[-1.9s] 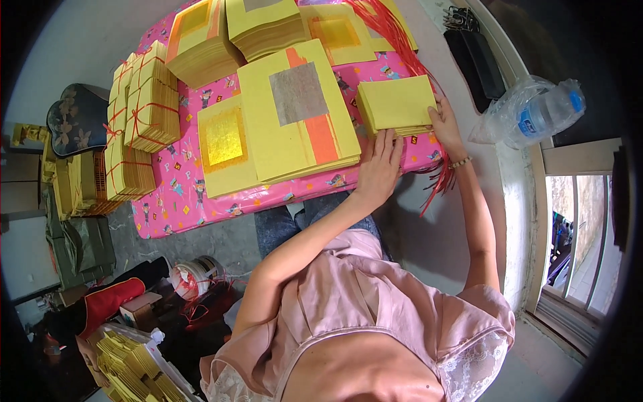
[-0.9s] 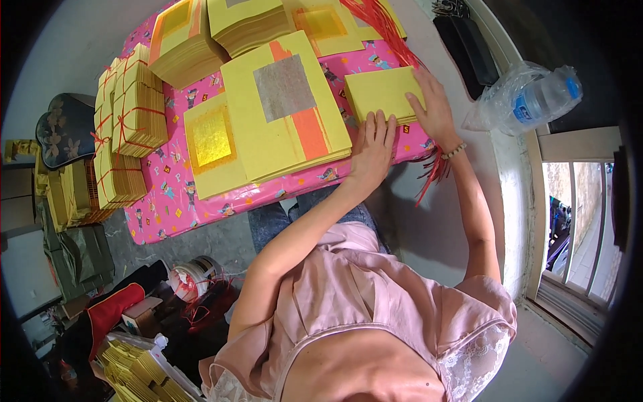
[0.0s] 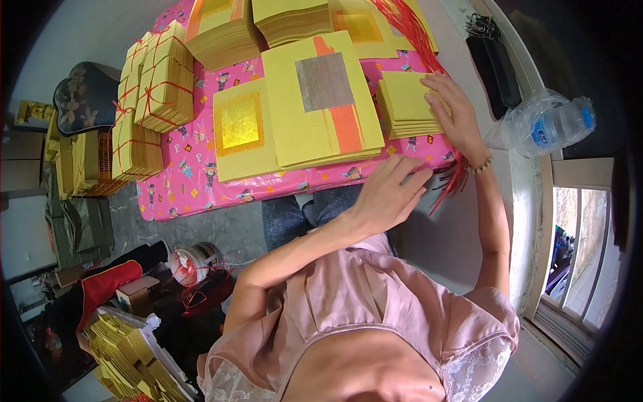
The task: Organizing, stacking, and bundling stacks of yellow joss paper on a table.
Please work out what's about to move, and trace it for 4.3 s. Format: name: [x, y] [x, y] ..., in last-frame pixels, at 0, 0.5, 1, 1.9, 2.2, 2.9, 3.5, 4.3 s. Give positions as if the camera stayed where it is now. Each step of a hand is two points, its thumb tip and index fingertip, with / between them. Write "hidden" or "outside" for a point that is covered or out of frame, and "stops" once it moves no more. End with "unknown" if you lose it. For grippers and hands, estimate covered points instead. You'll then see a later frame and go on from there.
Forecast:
yellow joss paper packet with silver foil: [321, 97] [322, 96] [320, 95] [319, 94] [319, 94] [319, 91] [314, 70] [321, 65]
left hand: [418, 192]/[431, 166] [333, 157]/[331, 142] [332, 155]/[329, 144] [332, 151]/[328, 144] [332, 152]/[327, 145] [331, 148]/[326, 141] [338, 126]/[334, 89] [342, 106]/[324, 59]
right hand: [431, 98]/[425, 82] [374, 153]/[368, 127] [374, 150]/[367, 128] [374, 139]/[371, 132] [373, 140]/[372, 133] [371, 141]/[371, 125] [349, 44]/[356, 47] [305, 40]/[304, 39]

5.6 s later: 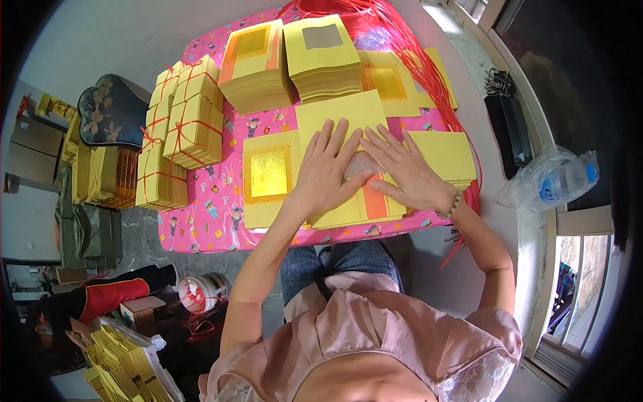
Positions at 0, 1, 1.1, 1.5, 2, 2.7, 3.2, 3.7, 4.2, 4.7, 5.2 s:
yellow joss paper packet with silver foil: [342, 117] [349, 122] [349, 120] [375, 108] [459, 125] [440, 163] [443, 166] [442, 167] [439, 160] stops
left hand: [366, 174]/[357, 130] [346, 162]/[339, 123] [341, 152]/[338, 120] [338, 124]/[355, 102] [438, 217]/[458, 192] [424, 223]/[431, 190] [429, 218]/[441, 187] [423, 213]/[428, 179] [423, 215]/[426, 180] [422, 239]/[433, 204] [355, 226]/[360, 208]
right hand: [371, 184]/[366, 140] [370, 146]/[366, 132] [369, 140]/[365, 129] [395, 114]/[403, 91] [476, 134]/[472, 123] [458, 161]/[460, 150] [460, 163]/[465, 149] [457, 160]/[462, 140] [443, 166]/[444, 143] [447, 157]/[446, 140] [415, 186]/[410, 166]

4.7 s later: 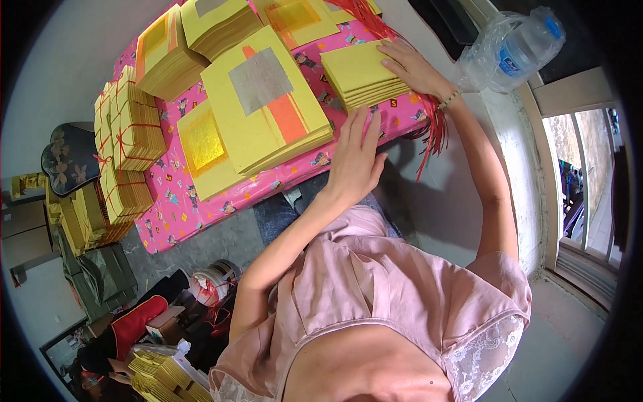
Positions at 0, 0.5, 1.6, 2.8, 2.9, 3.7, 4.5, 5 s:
yellow joss paper packet with silver foil: [263, 94] [263, 94] [262, 93] [260, 95] [260, 95] [249, 73] [262, 65] [260, 66]
left hand: [379, 153]/[373, 110] [286, 159]/[278, 137] [272, 153]/[267, 143] [274, 157]/[267, 143] [275, 158]/[266, 144] [269, 127]/[255, 96] [288, 105]/[258, 67] [287, 103]/[258, 67]
right hand: [384, 62]/[378, 46] [337, 94]/[325, 76] [318, 120]/[318, 114] [316, 122]/[319, 116] [315, 123]/[318, 117] [261, 43]/[263, 39] [245, 46]/[247, 44] [243, 46]/[244, 45]

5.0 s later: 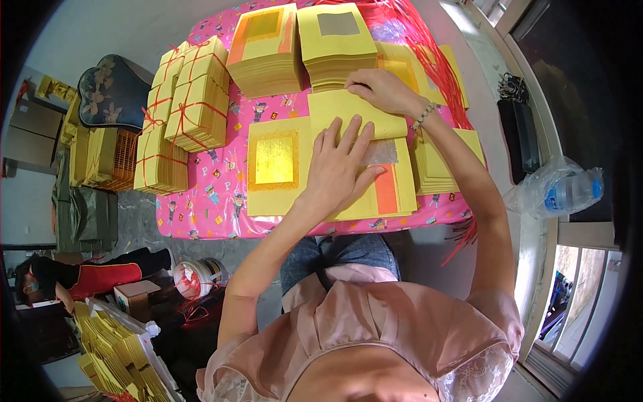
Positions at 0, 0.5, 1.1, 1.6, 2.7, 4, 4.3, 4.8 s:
yellow joss paper packet with silver foil: [358, 115] [358, 116] [356, 109] [361, 116] [430, 115] [455, 161] [452, 164] [450, 158]
left hand: [381, 169]/[369, 124] [381, 169]/[369, 128] [378, 170]/[367, 132] [354, 174]/[346, 133] [384, 122]/[408, 104] [431, 209]/[449, 178] [426, 207]/[443, 176] [425, 212]/[440, 179]
right hand: [352, 89]/[352, 86] [354, 91]/[353, 88] [387, 178]/[378, 136] [390, 169]/[380, 137] [446, 112]/[443, 102] [471, 157]/[471, 144] [469, 156]/[476, 140] [448, 161]/[452, 136]

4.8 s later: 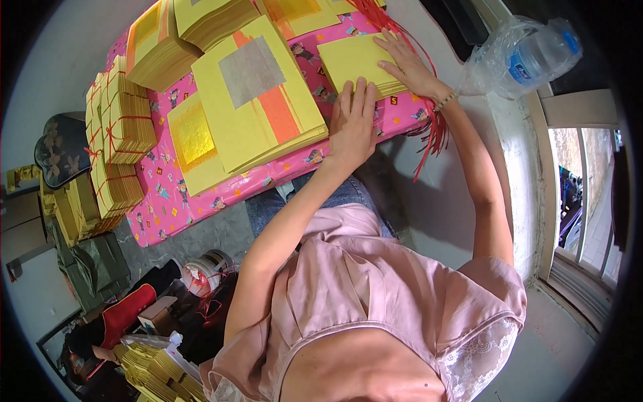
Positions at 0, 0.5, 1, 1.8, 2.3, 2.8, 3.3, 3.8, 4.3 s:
yellow joss paper packet with silver foil: [256, 88] [256, 88] [240, 94] [232, 97] [232, 97] [227, 94] [214, 79] [236, 57] [234, 58]
left hand: [371, 128]/[370, 85] [386, 135]/[385, 90] [282, 151]/[272, 131] [274, 144]/[273, 134] unknown
right hand: [379, 66]/[375, 38] [389, 46]/[382, 35] [321, 132]/[310, 109] [315, 119]/[316, 111] [314, 122]/[318, 110] [309, 125]/[303, 103] [269, 36]/[272, 33] [261, 18]/[268, 14] [243, 32]/[246, 30]

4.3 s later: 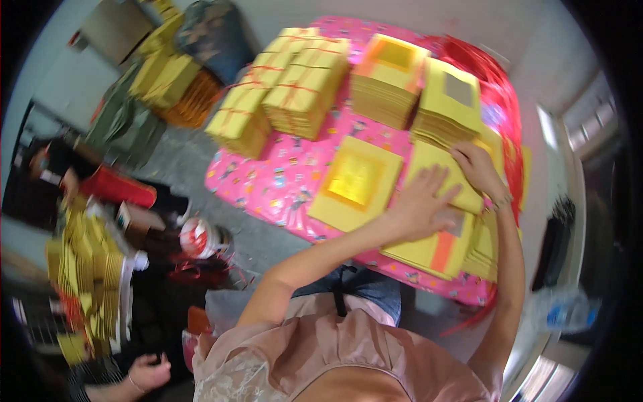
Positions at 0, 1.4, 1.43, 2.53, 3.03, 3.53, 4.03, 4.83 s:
yellow joss paper packet with silver foil: [446, 175] [440, 176] [439, 176] [448, 168] [446, 176] [444, 177] [440, 180] [457, 184]
left hand: [449, 225]/[460, 185] [462, 235]/[459, 198] [459, 235]/[457, 198] [340, 208]/[318, 188] [335, 200]/[316, 178] [363, 218]/[352, 189] [408, 208]/[414, 174] [445, 237]/[454, 194]
right hand: [455, 154]/[454, 152] [454, 183]/[450, 161] [453, 183]/[449, 162] [449, 188]/[445, 163] [443, 193]/[442, 167] [442, 195]/[441, 168] [436, 197]/[436, 170] [456, 209]/[459, 177]

